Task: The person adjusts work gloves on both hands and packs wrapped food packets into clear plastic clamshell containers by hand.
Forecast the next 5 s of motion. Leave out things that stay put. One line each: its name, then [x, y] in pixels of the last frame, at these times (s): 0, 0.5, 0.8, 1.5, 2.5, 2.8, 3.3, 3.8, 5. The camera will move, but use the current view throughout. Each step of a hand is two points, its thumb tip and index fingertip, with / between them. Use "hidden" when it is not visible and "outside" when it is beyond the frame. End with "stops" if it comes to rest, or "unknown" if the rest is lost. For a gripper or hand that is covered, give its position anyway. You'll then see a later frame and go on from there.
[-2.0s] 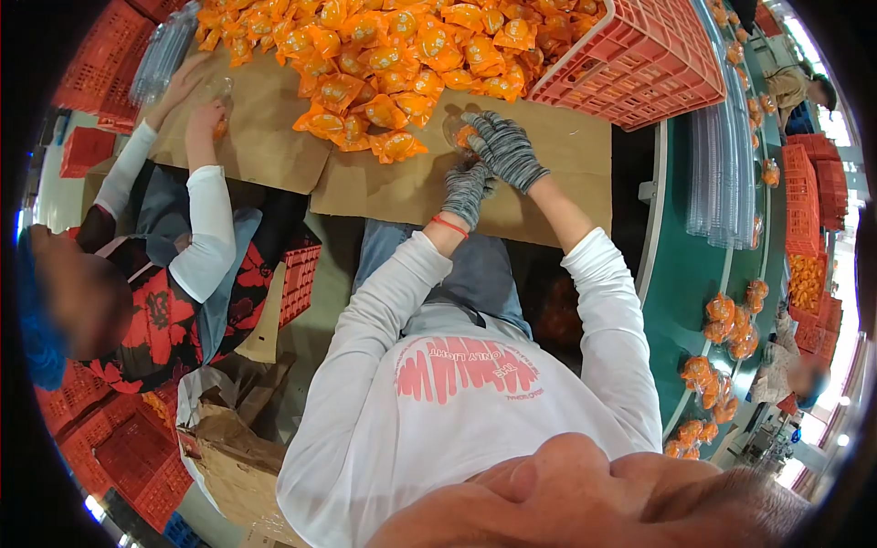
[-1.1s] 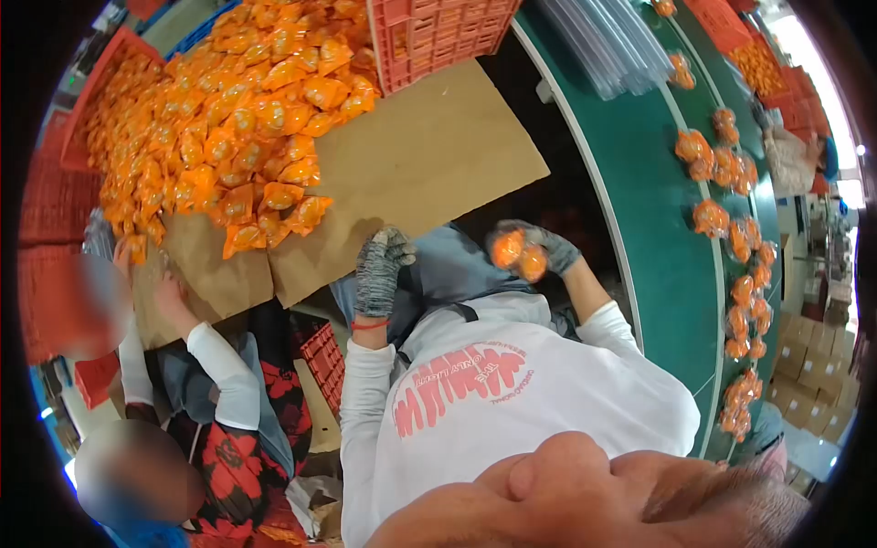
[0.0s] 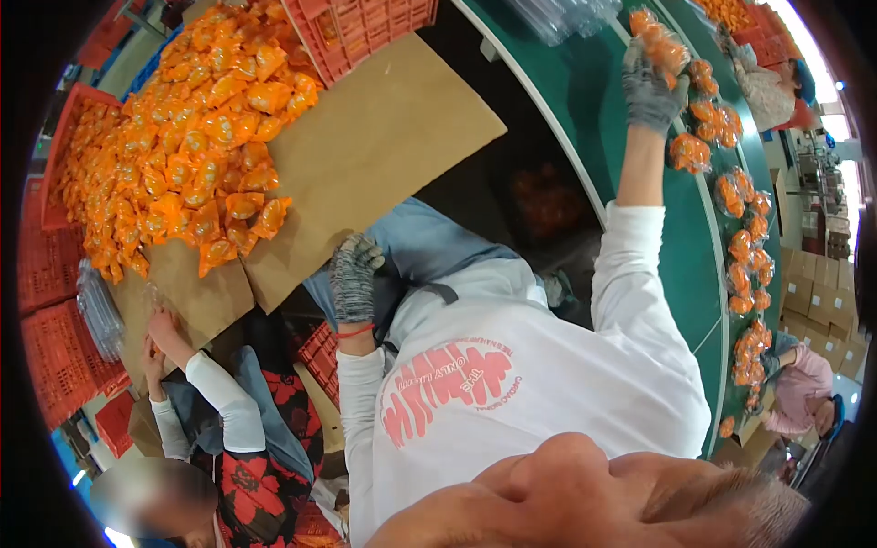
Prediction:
filled clear plastic clamshell: [659, 44] [690, 88] [695, 89] [723, 99] hidden hidden hidden hidden hidden
short stack of clear clamshells: hidden hidden hidden outside [511, 60] [408, 93] [337, 99] [380, 87] [380, 87]
left hand: [346, 245]/[356, 240] [343, 250]/[357, 241] [362, 234]/[372, 230] [388, 210]/[396, 208] [358, 233]/[363, 235] [352, 235]/[359, 233] [344, 252]/[352, 245] [367, 163]/[359, 151] [301, 177]/[292, 172]
right hand: [684, 74]/[660, 45] [658, 85]/[662, 71] [669, 95]/[677, 80] [564, 11]/outside [501, 61]/[485, 49] [396, 126]/[377, 122] [346, 141]/[339, 116] [420, 108]/[410, 90] [410, 123]/[407, 103]

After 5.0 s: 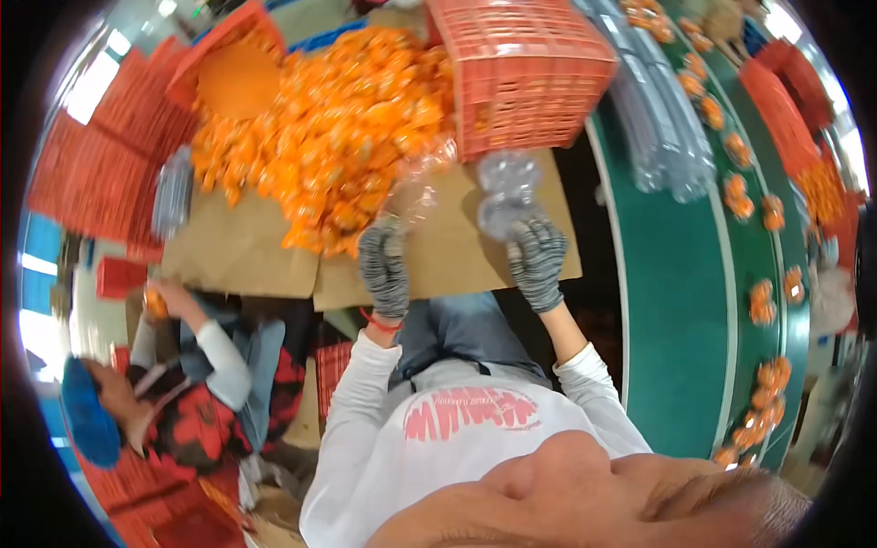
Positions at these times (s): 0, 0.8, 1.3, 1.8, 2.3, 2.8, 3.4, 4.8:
clear plastic clamshell: [418, 185] [397, 241] [405, 238] [405, 238] [405, 238] [405, 238] [405, 238] [411, 234]
orange wrapped food packet: hidden hidden [349, 211] [403, 204] [433, 199] [420, 207] [415, 209] [419, 218]
orange wrapped food packet: hidden [364, 239] [344, 272] [317, 249] [309, 262] [402, 213] [385, 215] [408, 234]
left hand: [398, 240]/[394, 230] [378, 255]/[365, 230] [358, 272]/[341, 258] [322, 249]/[312, 238] [319, 250]/[309, 248] [408, 209]/[396, 194] [400, 214]/[382, 197] [426, 244]/[399, 203]
right hand: [513, 245]/[518, 226] [379, 245]/[378, 229] [344, 237]/[346, 210] [392, 211]/[413, 177] [421, 209]/[436, 188] [416, 222]/[424, 196] [415, 224]/[421, 196] [422, 228]/[425, 209]

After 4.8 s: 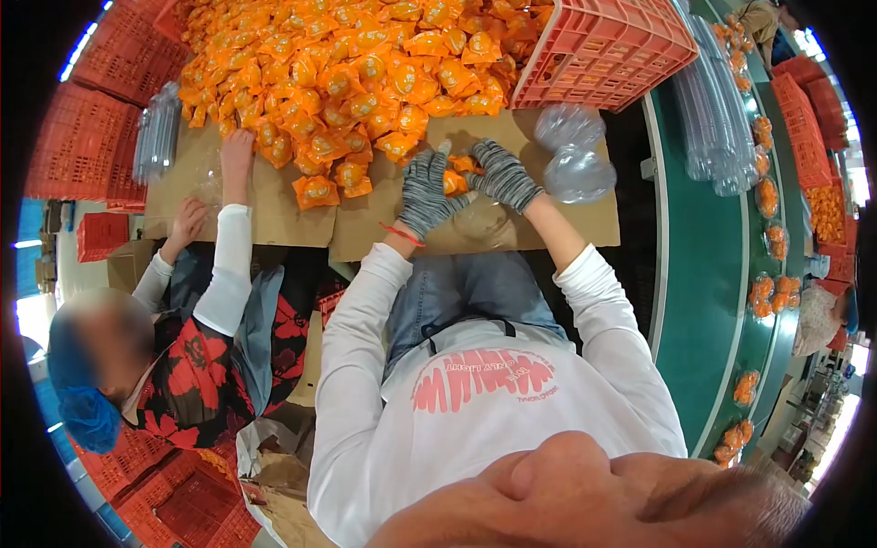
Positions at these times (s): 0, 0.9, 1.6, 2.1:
clear plastic clamshell: [463, 184] [472, 181] [464, 169] [469, 163]
orange wrapped food packet: [465, 164] [483, 171] [472, 162] [475, 156]
orange wrapped food packet: [454, 182] [468, 180] [471, 182] [489, 180]
left hand: [472, 195]/[447, 146] [471, 186]/[461, 160] [473, 183]/[454, 146] [472, 186]/[454, 170]
right hand: [468, 176]/[472, 155] [480, 219]/[497, 184] [475, 165]/[474, 144] [479, 149]/[475, 135]

